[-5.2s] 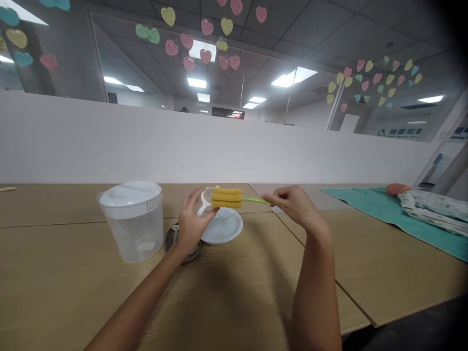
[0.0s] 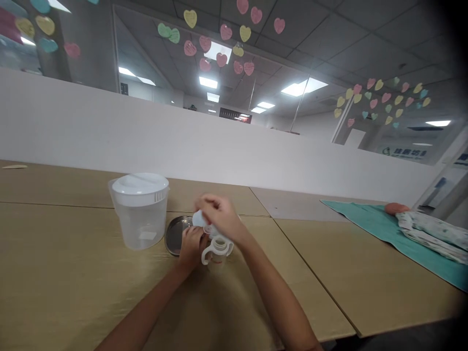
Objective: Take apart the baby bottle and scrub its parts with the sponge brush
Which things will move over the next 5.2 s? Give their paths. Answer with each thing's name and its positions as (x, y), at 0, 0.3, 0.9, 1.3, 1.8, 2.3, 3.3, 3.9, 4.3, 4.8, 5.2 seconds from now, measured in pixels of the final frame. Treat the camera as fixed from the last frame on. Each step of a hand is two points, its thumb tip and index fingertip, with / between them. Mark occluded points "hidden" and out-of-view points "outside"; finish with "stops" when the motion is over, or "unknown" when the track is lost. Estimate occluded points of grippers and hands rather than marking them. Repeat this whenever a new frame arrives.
thin wire straw brush: hidden hidden (217, 215) (220, 205) (218, 206) (218, 205) (219, 208) stops
right hand: (197, 205)/(194, 215) (228, 204)/(226, 205) (225, 206)/(223, 207) (221, 208)/(210, 205) (219, 213)/(208, 213) (217, 211)/(209, 211) (217, 214)/(211, 213) stops

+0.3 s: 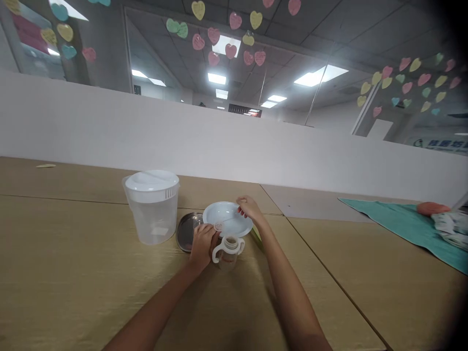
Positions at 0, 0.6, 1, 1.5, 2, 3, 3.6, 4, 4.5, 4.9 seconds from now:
thin wire straw brush: hidden (226, 212) (230, 202) (227, 203) (228, 202) (228, 205) stops
right hand: (238, 202)/(236, 202) (235, 203)/(232, 204) (230, 205)/(220, 202) (228, 210)/(218, 210) (227, 208)/(218, 208) (227, 211)/(221, 210) stops

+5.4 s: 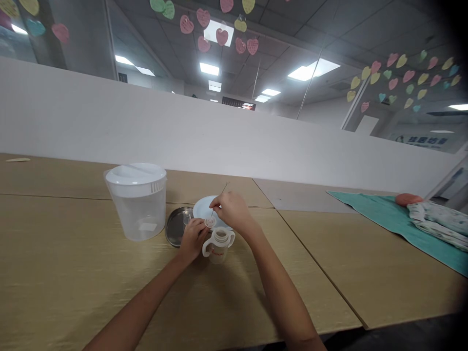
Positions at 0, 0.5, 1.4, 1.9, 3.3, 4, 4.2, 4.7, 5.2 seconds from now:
thin wire straw brush: (219, 201) (216, 206) (211, 208) hidden hidden (211, 206) (211, 206) (247, 184) (228, 207)
small clear straw insert: (211, 222) (211, 222) (209, 221) (206, 223) (201, 220) (205, 218) stops
right hand: (217, 206)/(211, 208) (215, 210)/(209, 212) (208, 202)/(203, 191) (198, 209)/(203, 215) (199, 215)/(203, 216) (198, 197)/(208, 201) (207, 191)/(216, 197) (251, 175)/(253, 183) (243, 200)/(244, 203)

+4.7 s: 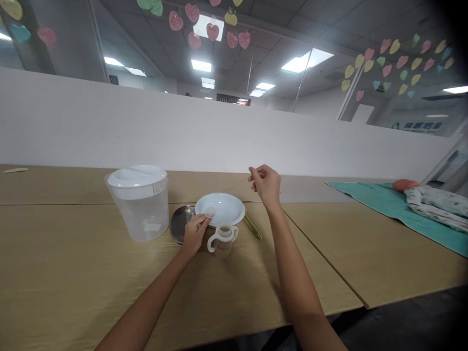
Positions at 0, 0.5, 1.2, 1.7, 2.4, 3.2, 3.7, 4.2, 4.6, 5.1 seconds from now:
thin wire straw brush: (246, 179) (230, 203) (222, 208) (214, 214) stops
small clear straw insert: (210, 214) (209, 215) (203, 215) (223, 208) (220, 204) (213, 210) (225, 232) hidden hidden hidden
white screw ring with nipple: hidden hidden hidden (196, 229) (198, 227) (194, 222) (193, 218) (199, 210) (208, 215) (205, 222)
left hand: (210, 218)/(213, 219) (210, 219)/(213, 218) (209, 218)/(211, 218) (192, 215)/(195, 209) (195, 225)/(197, 220) (190, 216)/(191, 212) (189, 215)/(189, 210) (194, 215)/(194, 207) (204, 225)/(209, 221) (200, 221)/(204, 220)
right hand: (250, 170)/(252, 178) (244, 196)/(245, 199) (208, 216)/(202, 215) (224, 209)/(219, 210) (218, 196)/(216, 198) (217, 214)/(215, 216) (233, 220)/(227, 219) (225, 231)/(220, 221) (206, 231)/(200, 209) (206, 228)/(210, 223)

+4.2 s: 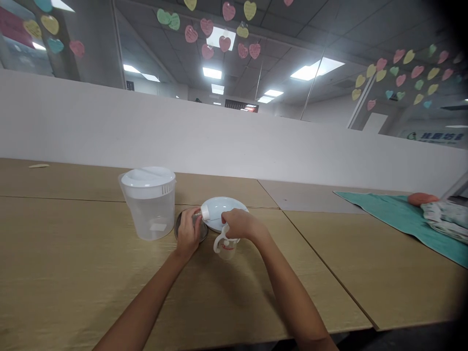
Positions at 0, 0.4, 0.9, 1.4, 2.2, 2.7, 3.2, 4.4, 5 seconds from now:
white screw ring with nipple: (204, 213) (213, 218) (210, 225) (215, 220) (228, 209) (234, 226) (230, 229) stops
left hand: (199, 217)/(200, 209) (208, 228)/(214, 224) (205, 223)/(209, 222) (208, 222)/(212, 219) (227, 236)/(225, 219) (230, 243)/(227, 217) (229, 243)/(226, 223) (228, 244)/(225, 228) (228, 244)/(226, 218)
right hand: (229, 235)/(224, 224) (210, 234)/(205, 211) (210, 230)/(214, 226) (212, 227)/(216, 216) (229, 211)/(227, 204) (238, 223)/(234, 221) (236, 230)/(231, 222) (232, 247)/(226, 241) (226, 231)/(231, 223)

